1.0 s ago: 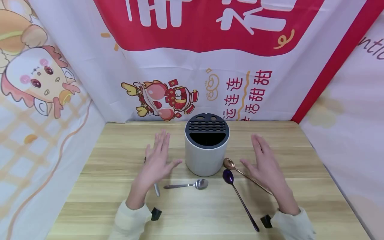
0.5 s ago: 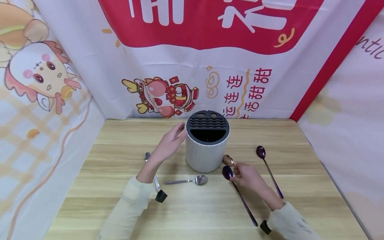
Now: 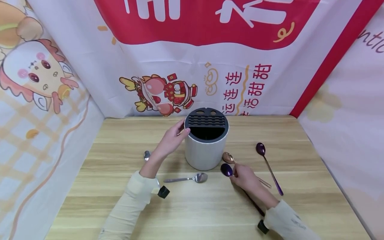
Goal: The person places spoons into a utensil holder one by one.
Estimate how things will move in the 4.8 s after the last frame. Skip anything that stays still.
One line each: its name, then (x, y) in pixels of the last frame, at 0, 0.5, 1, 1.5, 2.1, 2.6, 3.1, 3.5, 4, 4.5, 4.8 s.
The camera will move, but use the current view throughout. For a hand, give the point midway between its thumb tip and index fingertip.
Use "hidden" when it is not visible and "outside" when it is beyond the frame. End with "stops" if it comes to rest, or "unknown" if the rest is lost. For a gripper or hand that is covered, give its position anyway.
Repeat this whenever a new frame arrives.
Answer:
long dark purple spoon: (242, 189) (245, 188) (245, 179) (247, 172) (254, 158) (257, 148) (259, 141) (261, 131) (261, 121) (261, 111) (259, 105)
right hand: (229, 176) (232, 175) (238, 169) (241, 162) (249, 147) (254, 138) (258, 131) (259, 122) (261, 113) (262, 103) (261, 97)

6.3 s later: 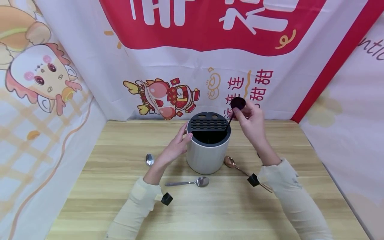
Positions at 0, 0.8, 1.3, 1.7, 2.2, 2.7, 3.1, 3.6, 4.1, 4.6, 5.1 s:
long dark purple spoon: (233, 114) (229, 117) (228, 119) (228, 120) (231, 122) stops
long copper spoon: (245, 173) (245, 173) (245, 173) (245, 173) (245, 173) (245, 173) (245, 173) (245, 173) (229, 161) (231, 163) (247, 176)
right hand: (231, 106) (225, 115) (224, 118) (224, 119) (225, 119) (233, 129) (230, 141) (226, 155) (226, 162) (227, 162) (230, 159)

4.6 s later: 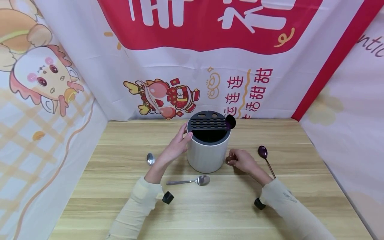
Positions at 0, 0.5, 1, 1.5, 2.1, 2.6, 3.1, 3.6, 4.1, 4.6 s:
long copper spoon: (230, 161) (246, 173) (243, 172) (245, 167) (246, 160) (250, 149) (255, 140) (259, 127) (261, 116) (259, 112)
right hand: (227, 160) (230, 158) (235, 151) (240, 143) (246, 137) (254, 126) (262, 119) (268, 107) (272, 98) (271, 94)

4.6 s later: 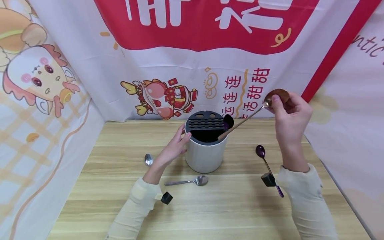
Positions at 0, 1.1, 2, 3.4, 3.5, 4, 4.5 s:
long copper spoon: (258, 111) (236, 118) (228, 120) stops
right hand: (269, 94) (238, 105) (225, 115) (223, 118) (224, 119) (239, 123) (252, 130)

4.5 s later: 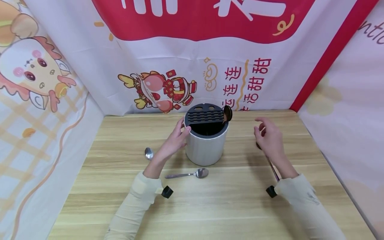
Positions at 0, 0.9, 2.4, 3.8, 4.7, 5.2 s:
long dark purple spoon: (270, 163) (269, 159) (269, 159) (266, 149) (262, 143) (262, 139)
right hand: (252, 124) (258, 142) (263, 142) (267, 134) (266, 128) (266, 124)

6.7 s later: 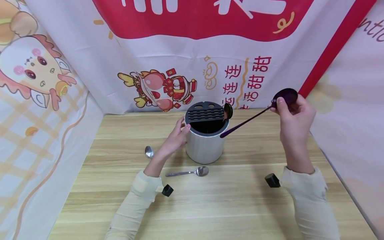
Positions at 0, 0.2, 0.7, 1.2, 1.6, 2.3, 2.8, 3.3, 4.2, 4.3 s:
long dark purple spoon: (264, 111) (264, 108) (257, 105) (246, 104) (238, 104) (226, 108) (224, 113) (222, 113) (227, 111) (227, 111)
right hand: (273, 97) (273, 93) (265, 90) (249, 94) (236, 98) (221, 106) (217, 111) (216, 110) (233, 106) (235, 106)

